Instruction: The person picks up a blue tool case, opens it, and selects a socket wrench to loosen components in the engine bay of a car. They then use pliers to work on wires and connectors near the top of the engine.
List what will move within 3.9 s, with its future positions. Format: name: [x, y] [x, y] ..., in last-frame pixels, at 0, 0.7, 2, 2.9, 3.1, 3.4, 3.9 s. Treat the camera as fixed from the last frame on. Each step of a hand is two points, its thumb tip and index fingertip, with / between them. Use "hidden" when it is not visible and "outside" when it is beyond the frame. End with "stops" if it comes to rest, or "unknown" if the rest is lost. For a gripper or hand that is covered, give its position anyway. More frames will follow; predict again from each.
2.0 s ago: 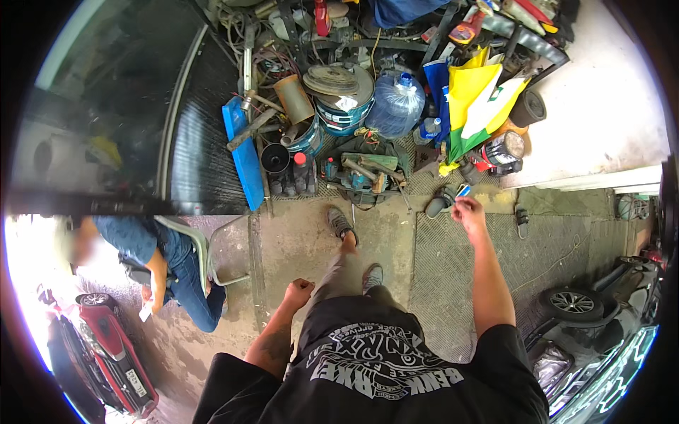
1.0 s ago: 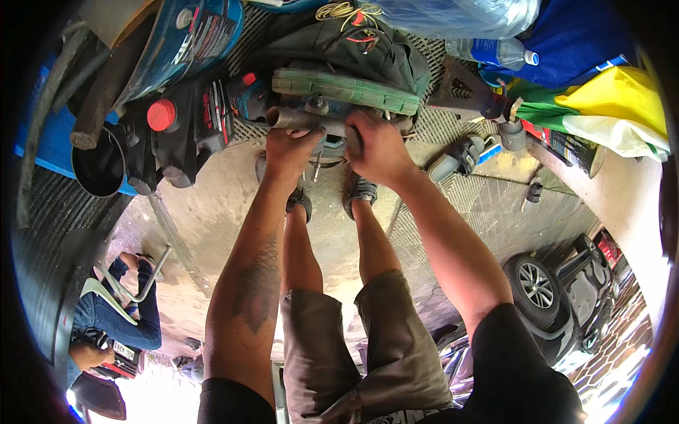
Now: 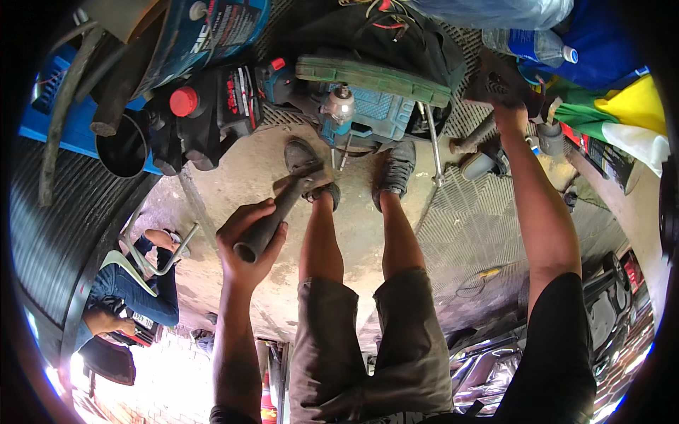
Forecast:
blue socket tool case: [373, 112] [373, 112] [373, 112] [373, 112] [373, 112] [358, 75] [344, 75]
rusty hammer with pipe handle: [278, 212] [232, 140] [248, 125] [259, 122] stops
metal-handled hammer: [477, 134] [456, 75] stops
blue cordless impact wrench: [336, 114] [336, 114] [405, 147] [453, 151] [489, 132] [491, 134] [456, 154]
left hand: [281, 224]/[273, 206] [271, 143]/[261, 132] [268, 140]/[247, 133] [259, 140]/[240, 134] [291, 120]/[281, 110] [357, 107]/[354, 86] [347, 105]/[342, 83]
right hand: [490, 97]/[496, 102] [349, 132]/[371, 100] [408, 172]/[439, 155] [459, 171]/[487, 162] [493, 147]/[519, 143] [496, 158]/[524, 150] [464, 182]/[497, 168]

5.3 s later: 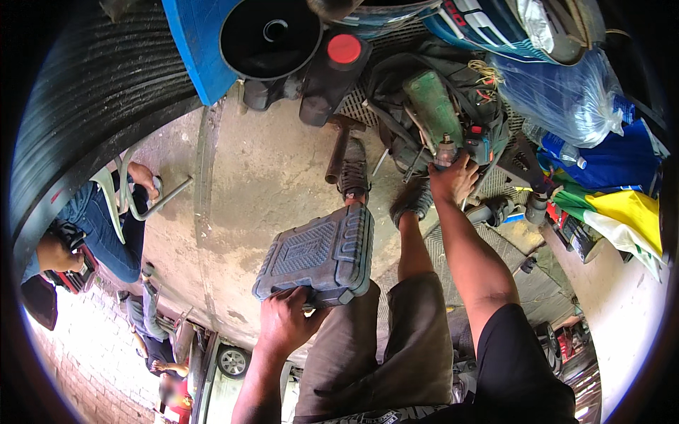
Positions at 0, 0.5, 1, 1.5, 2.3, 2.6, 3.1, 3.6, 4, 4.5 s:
blue socket tool case: [315, 254] [294, 272] [320, 343] [367, 379] [291, 354] [236, 359] [176, 350] [115, 319] [82, 304] [60, 296]
blue cordless impact wrench: [454, 151] [426, 152] [422, 150] hidden hidden hidden hidden hidden hidden hidden
left hand: [328, 307]/[308, 305] [315, 315]/[296, 317] [349, 350]/[337, 349] [375, 378]/[383, 381] [285, 352]/[291, 347] [241, 365]/[250, 365] [175, 347]/[179, 348] [116, 320]/[122, 321] [86, 310]/[89, 310] [62, 298]/[64, 299]
right hand: [433, 167]/[466, 150] [420, 161]/[441, 144] [502, 234]/[505, 236] [425, 251]/[426, 236] [179, 305]/[181, 302] [125, 300]/[126, 295] [115, 278]/[118, 276] [82, 248]/[83, 245] [60, 247]/[60, 244] [72, 249]/[74, 248]

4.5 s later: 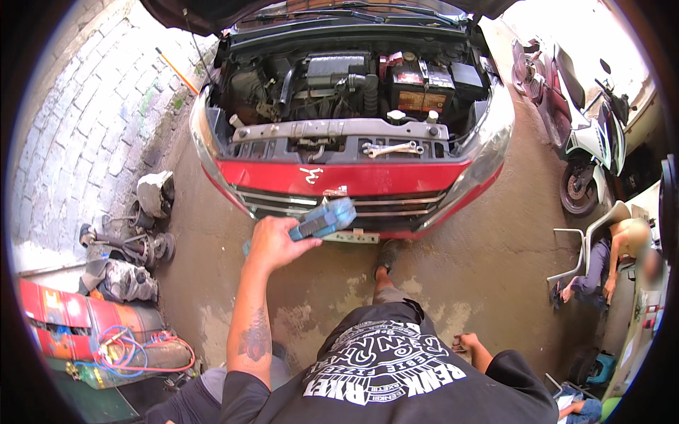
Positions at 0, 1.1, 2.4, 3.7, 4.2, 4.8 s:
blue socket tool case: [323, 219] [379, 152] [379, 131] [432, 130] stops
left hand: [318, 244]/[297, 235] [385, 190]/[387, 186] [355, 102]/[349, 91] [415, 97]/[413, 87] [301, 168]/[301, 165] [307, 164]/[306, 160]
right hand: [457, 336]/[453, 335] [395, 185]/[391, 191] [421, 167]/[426, 168] [436, 188]/[438, 199] [409, 161]/[416, 161] [427, 140]/[433, 139]

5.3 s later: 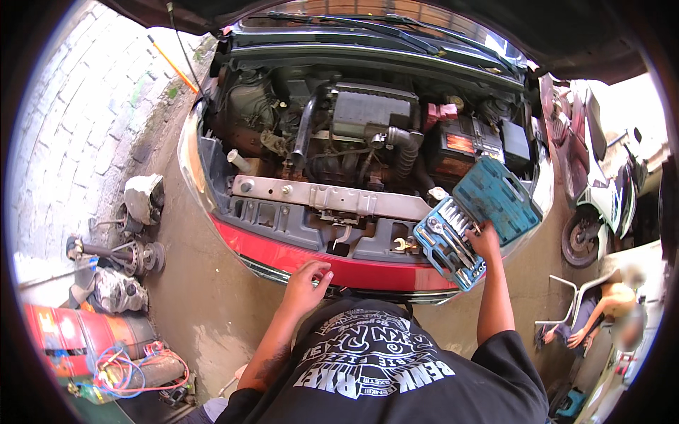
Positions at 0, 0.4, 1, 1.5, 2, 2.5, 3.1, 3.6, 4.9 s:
chrome ratchet wrench: [450, 241] [450, 241] [450, 241] [450, 241] [450, 241] [442, 231] [428, 234] [279, 291] [232, 202]
chrome extension bar: [406, 269] [384, 276] [350, 286] [363, 300] [370, 299] [331, 277] [329, 291] [296, 291] [268, 223]
chrome socket: [474, 227] [479, 227] [373, 281] [387, 298] [381, 297] [343, 263] [324, 286] hidden hidden
left hand: [330, 274]/[328, 266] [340, 276]/[336, 267] [361, 291]/[356, 285] [381, 307]/[376, 297] [376, 309]/[375, 295] [339, 284]/[341, 283] [328, 297]/[335, 293] [258, 300]/[264, 294] [222, 200]/[228, 189]
right hand: [469, 231]/[481, 228] [471, 227]/[481, 228] [378, 284]/[378, 276] [397, 295]/[388, 276] [389, 286]/[385, 258] [447, 239]/[450, 231] [430, 250]/[432, 241] [277, 280]/[272, 291] [229, 196]/[230, 211]

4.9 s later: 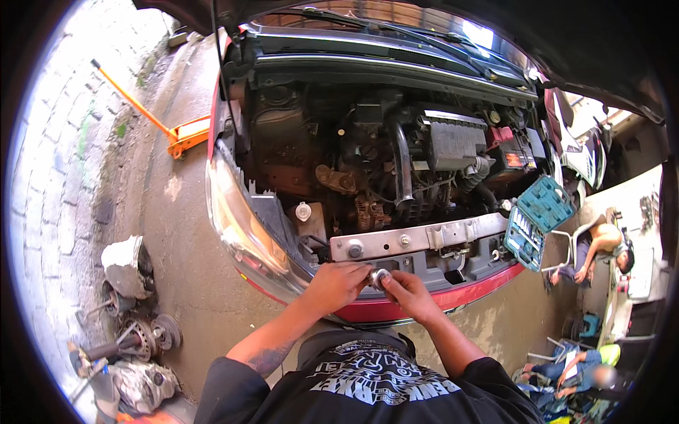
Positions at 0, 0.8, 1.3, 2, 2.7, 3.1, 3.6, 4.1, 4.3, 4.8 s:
chrome ratchet wrench: [386, 282] [381, 119] [390, 118] [380, 110] [382, 125] [390, 125] [376, 130] [398, 120] [376, 117] [384, 126]
chrome extension bar: [370, 277] [369, 119] [375, 119] [369, 114] hidden hidden hidden hidden hidden hidden
left hand: [364, 284]/[372, 269] [373, 121]/[377, 119] [378, 123]/[381, 121] [375, 122]/[375, 119] [386, 113]/[379, 120] [387, 113]/[389, 120] [393, 113]/[386, 114] [385, 100]/[377, 112] [378, 106]/[367, 110] [233, 206]/[212, 201]
right hand: [384, 278]/[383, 293] [380, 156]/[382, 141] [395, 148]/[391, 136] [366, 136]/[367, 128] [370, 149]/[377, 133] [379, 145]/[379, 141] [369, 134]/[359, 137] [408, 134]/[410, 140] [367, 139]/[365, 125] [375, 138]/[380, 134]

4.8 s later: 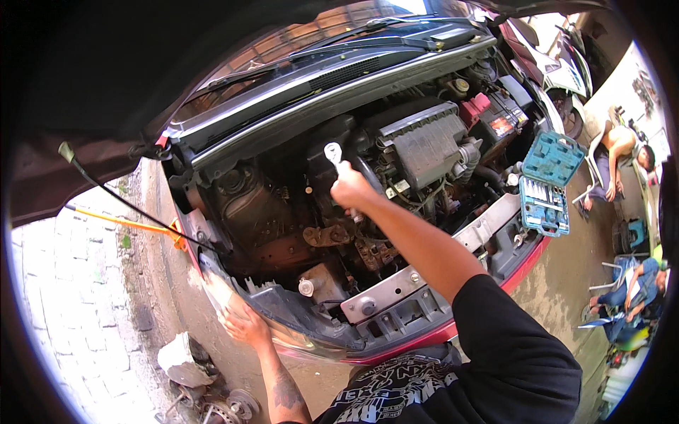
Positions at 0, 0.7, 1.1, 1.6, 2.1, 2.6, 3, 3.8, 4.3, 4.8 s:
chrome ratchet wrench: [342, 175] [352, 165] [375, 158] [342, 167] [335, 185] [345, 188] [332, 152] [336, 142] [369, 125] [348, 158]
left hand: [243, 305]/[223, 308] [246, 304]/[226, 307] [247, 304]/[227, 306] [247, 304]/[227, 306] [245, 305]/[227, 307] [241, 306]/[225, 306] [242, 306]/[225, 308] [245, 306]/[226, 308] [245, 306]/[227, 308] [260, 286]/[250, 282]
right hand: [341, 187]/[345, 177] [332, 145]/[338, 147] [358, 156]/[360, 151] [331, 150]/[342, 156] [323, 162]/[333, 166] [332, 171]/[342, 172] [337, 162]/[336, 156] [344, 151]/[336, 145] [338, 150]/[335, 146] [336, 150]/[338, 159]

